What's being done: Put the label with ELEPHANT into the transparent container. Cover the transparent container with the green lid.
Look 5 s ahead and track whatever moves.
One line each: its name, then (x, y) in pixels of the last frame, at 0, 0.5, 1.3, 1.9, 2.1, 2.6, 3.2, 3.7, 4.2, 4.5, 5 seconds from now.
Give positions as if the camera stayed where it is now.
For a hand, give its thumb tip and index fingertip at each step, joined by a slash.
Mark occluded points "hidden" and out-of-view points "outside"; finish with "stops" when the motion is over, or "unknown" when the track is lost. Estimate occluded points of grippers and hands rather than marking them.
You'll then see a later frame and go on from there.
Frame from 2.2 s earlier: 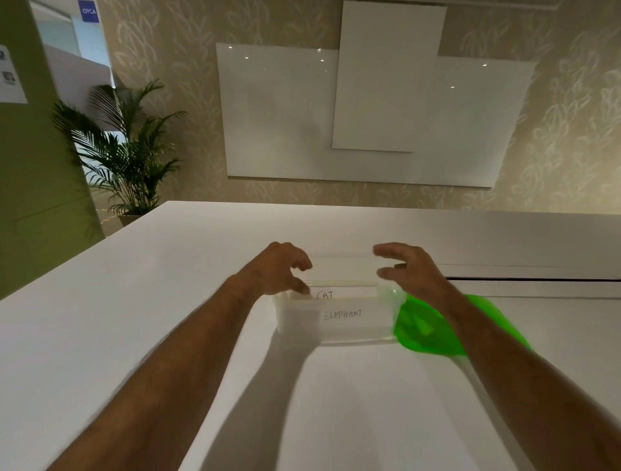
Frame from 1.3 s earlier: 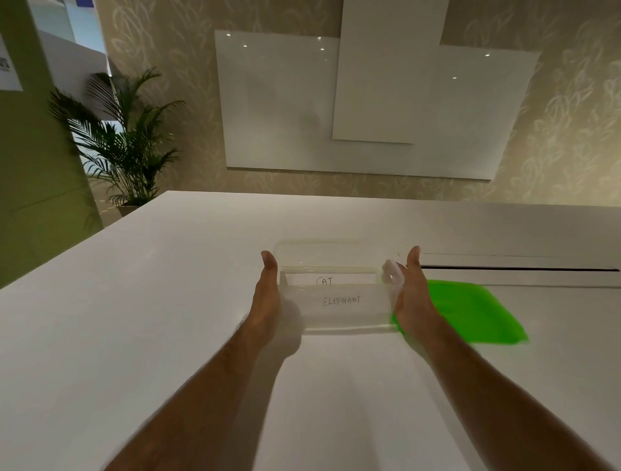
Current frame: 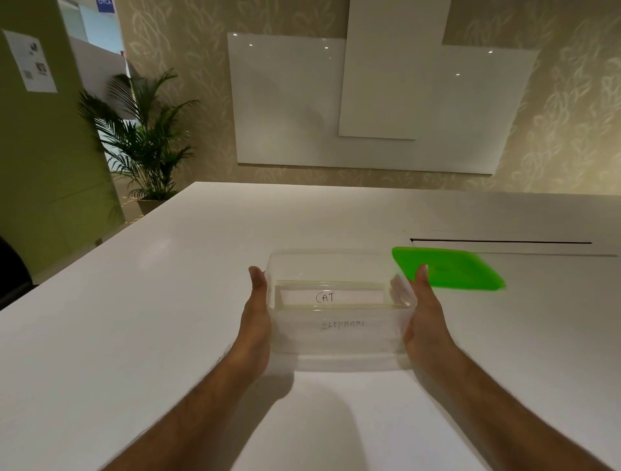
transparent plastic container: (340, 306) (329, 326) stops
green plastic lid: (448, 268) (448, 268) (448, 268) (448, 268) (448, 268) (448, 268) (448, 268) (456, 267) (481, 245) (489, 237) (435, 249)
left hand: (254, 266)/(289, 270) (241, 284)/(279, 290) (267, 267)/(248, 252) (387, 255)/(356, 216) (417, 251)/(383, 211) (468, 254)/(428, 218) (452, 266)/(399, 257) (446, 244)/(397, 253) (460, 196)/(406, 213) (446, 204)/(420, 207) (387, 203)/(381, 206)
right hand: (421, 267)/(391, 274) (414, 287)/(383, 291) (410, 278)/(415, 263) (433, 273)/(448, 239) (457, 271)/(473, 238) (495, 273)/(514, 246) (496, 275)/(504, 275) (503, 291)/(501, 280) (534, 246)/(536, 234) (558, 211)/(564, 196) (487, 212)/(482, 209)

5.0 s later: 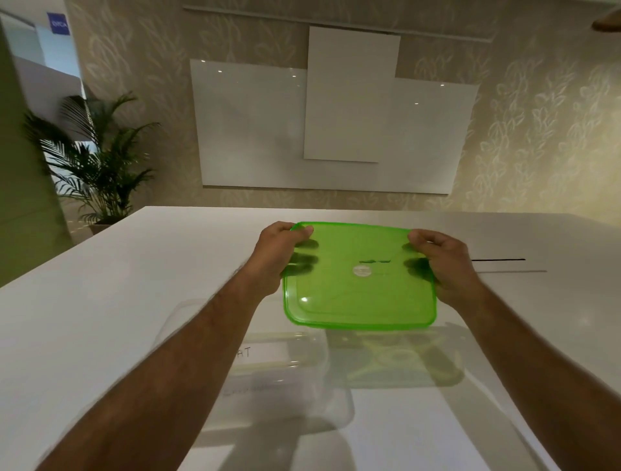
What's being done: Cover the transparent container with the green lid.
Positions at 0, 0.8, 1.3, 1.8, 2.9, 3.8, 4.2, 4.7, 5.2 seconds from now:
transparent plastic container: (257, 364) (257, 364) (257, 364) (257, 364) (257, 364) (257, 364) (257, 364) (243, 385) (235, 389)
green plastic lid: (361, 275) (260, 272) (240, 249) (246, 268) (258, 321) (259, 330) (259, 330) (255, 329) (246, 330)
left hand: (310, 231)/(305, 234) (204, 255)/(202, 257) (220, 268)/(216, 261) (142, 222)/(188, 249) (190, 274)/(187, 286) (195, 288)/(192, 302) (195, 291)/(188, 308) (188, 302)/(176, 323) (164, 365)/(174, 358)
right hand: (407, 237)/(404, 234) (307, 254)/(305, 261) (267, 280)/(268, 266) (309, 260)/(302, 252) (298, 285)/(298, 278) (295, 296)/(293, 294) (293, 293)/(292, 295) (289, 296)/(299, 307) (300, 341)/(307, 353)

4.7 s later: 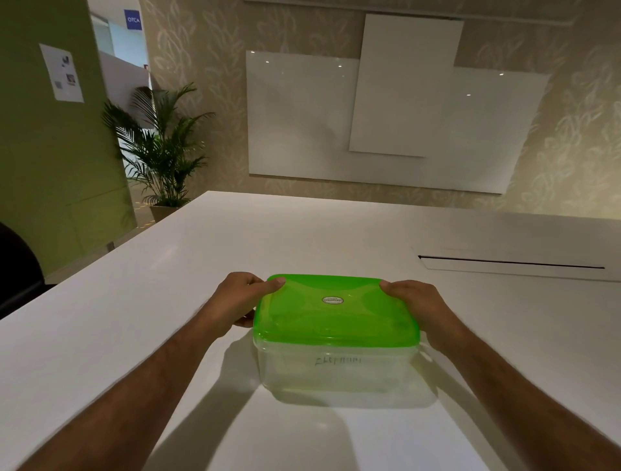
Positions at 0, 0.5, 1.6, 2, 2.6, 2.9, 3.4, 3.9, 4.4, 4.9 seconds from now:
left hand: (283, 278)/(267, 296) (287, 327)/(276, 325) (282, 326)/(277, 321) (281, 328)/(272, 299) (273, 335)/(271, 306) (275, 332)/(271, 312) (264, 268)/(258, 272) (279, 260)/(276, 279) (292, 263)/(288, 281) (291, 261)/(271, 280)
right hand: (377, 280)/(381, 292) (392, 322)/(394, 335) (394, 328)/(384, 318) (395, 325)/(385, 320) (393, 324)/(386, 320) (394, 325)/(385, 320) (395, 285)/(395, 304) (378, 275)/(378, 284) (378, 278)/(380, 286) (379, 271)/(387, 288)

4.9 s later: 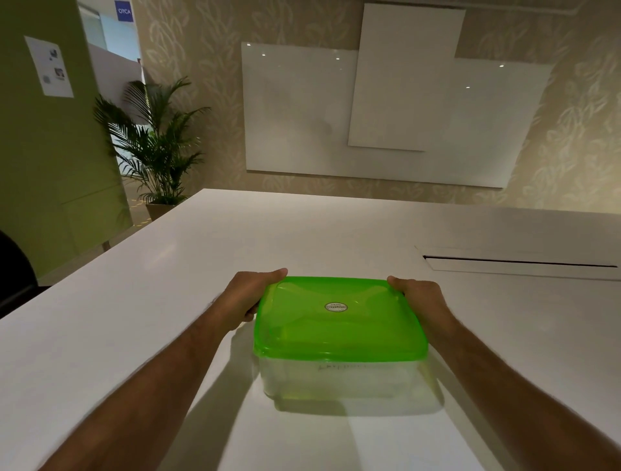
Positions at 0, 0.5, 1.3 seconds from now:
left hand: (290, 267)/(269, 288) (330, 300)/(315, 276) (332, 304)/(319, 278)
right hand: (385, 277)/(393, 295) (340, 304)/(353, 271) (338, 307)/(349, 279)

